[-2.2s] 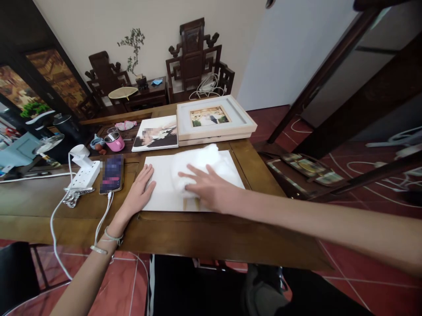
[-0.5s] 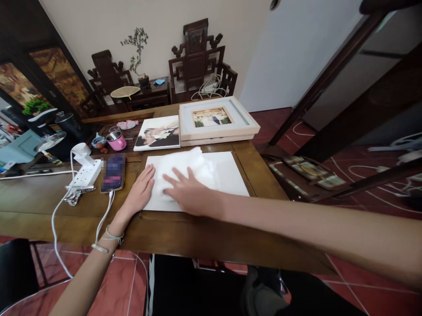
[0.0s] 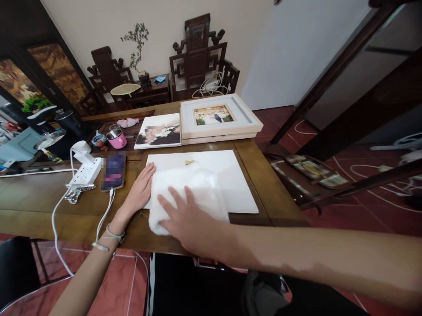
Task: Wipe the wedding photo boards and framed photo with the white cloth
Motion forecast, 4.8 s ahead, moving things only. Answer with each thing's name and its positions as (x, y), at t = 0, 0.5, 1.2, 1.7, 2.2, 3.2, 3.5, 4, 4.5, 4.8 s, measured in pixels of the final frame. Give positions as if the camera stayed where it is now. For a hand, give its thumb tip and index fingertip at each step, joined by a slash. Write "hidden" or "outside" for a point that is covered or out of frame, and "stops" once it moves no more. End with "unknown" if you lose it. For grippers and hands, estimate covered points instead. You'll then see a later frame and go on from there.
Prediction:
white fluffy cloth: (187, 198) (184, 160) (185, 180) (167, 158) (218, 159) (234, 156) (243, 175) (231, 159) (240, 180) (242, 189)
left hand: (154, 177)/(159, 166) (155, 175)/(158, 166) (151, 173)/(158, 168) (152, 174)/(160, 176) (153, 175)/(158, 170) stops
right hand: (172, 230)/(161, 224) (181, 179)/(165, 175) (192, 203)/(171, 204) (152, 168)/(147, 167) (206, 163)/(198, 166) (225, 161)/(214, 164) (241, 199)/(218, 194) (237, 180)/(217, 180) (244, 210)/(221, 207) (246, 221)/(220, 219)

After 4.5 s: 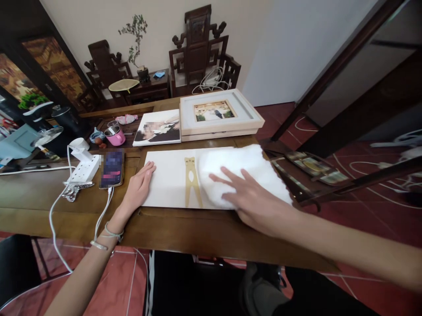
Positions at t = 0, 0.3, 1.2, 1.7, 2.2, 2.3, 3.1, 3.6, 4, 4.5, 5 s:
white fluffy cloth: (241, 177) (242, 186) (243, 188) (252, 201) (231, 171) (228, 170) (210, 164) (209, 204) (199, 169) (200, 186) (195, 183)
right hand: (244, 207)/(221, 205) (246, 219)/(220, 217) (243, 217)/(213, 212) (248, 234)/(219, 226) (226, 191)/(205, 186) (222, 189)/(202, 184) (212, 182)/(189, 180) (210, 239)/(183, 230) (197, 194)/(179, 188) (197, 214)/(174, 210) (189, 214)/(171, 207)

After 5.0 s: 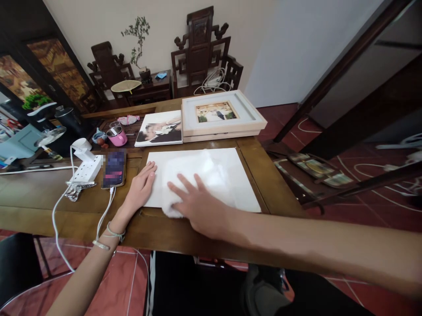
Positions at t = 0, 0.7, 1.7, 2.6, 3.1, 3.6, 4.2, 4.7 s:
white fluffy cloth: (196, 183) (189, 170) (195, 194) (205, 200) (209, 176) (211, 190) (224, 195) (227, 167)
right hand: (191, 215)/(173, 207) (186, 197)/(169, 192) (193, 229)/(175, 223) (215, 236)/(192, 234) (218, 202)/(195, 201) (223, 218)/(197, 219) (228, 225)/(209, 226) (231, 192)/(212, 191)

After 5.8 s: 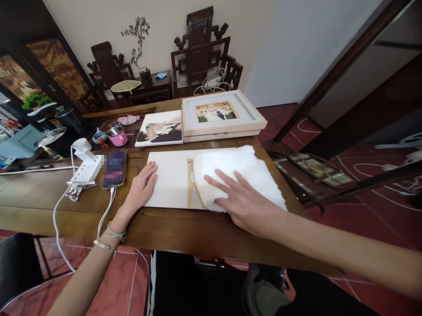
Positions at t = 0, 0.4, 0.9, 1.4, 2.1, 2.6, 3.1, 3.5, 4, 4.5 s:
white fluffy cloth: (236, 179) (235, 175) (246, 186) (237, 164) (252, 203) (225, 161) (207, 169) (202, 158) (197, 185) (191, 164)
right hand: (235, 207)/(216, 205) (237, 201)/(220, 201) (244, 216)/(222, 212) (239, 189)/(220, 189) (245, 232)/(216, 225) (218, 182)/(199, 175) (214, 192)/(193, 193) (196, 180)/(178, 174) (193, 214)/(173, 208) (183, 186)/(169, 178)

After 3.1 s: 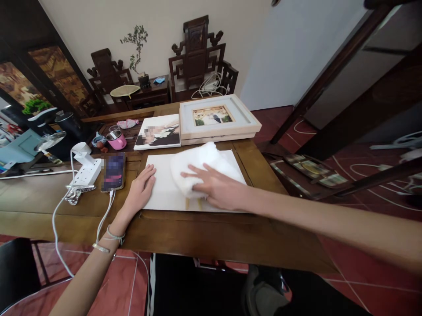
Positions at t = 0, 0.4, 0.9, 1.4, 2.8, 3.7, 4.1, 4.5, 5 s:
white fluffy cloth: (204, 171) (199, 161) (195, 187) (189, 166) (187, 171) (221, 154) (248, 209) (231, 152) (236, 191)
right hand: (212, 194)/(191, 195) (194, 182)/(176, 176) (191, 216)/(172, 210) (182, 188)/(168, 181) (186, 192)/(171, 189) (215, 162)/(207, 166) (241, 244)/(218, 236) (232, 173)/(217, 171) (235, 221)/(210, 216)

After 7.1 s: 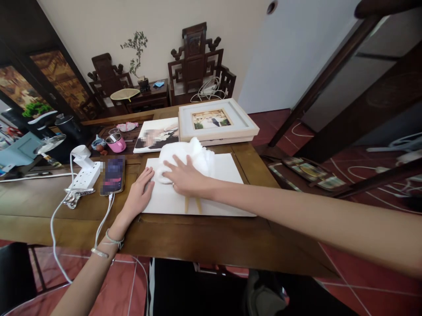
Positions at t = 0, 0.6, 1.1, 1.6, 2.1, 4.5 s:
white fluffy cloth: (186, 162) (186, 171) (176, 198) (175, 161) (235, 169) (260, 132)
left hand: (154, 182)/(157, 171) (153, 180)/(154, 169) (139, 176)/(141, 161) (149, 178)/(153, 170) (150, 180)/(149, 170) unknown
right hand: (177, 181)/(163, 175) (180, 191)/(165, 184) (179, 225)/(166, 230) (167, 174)/(158, 173) (233, 193)/(218, 191) (250, 129)/(257, 120)

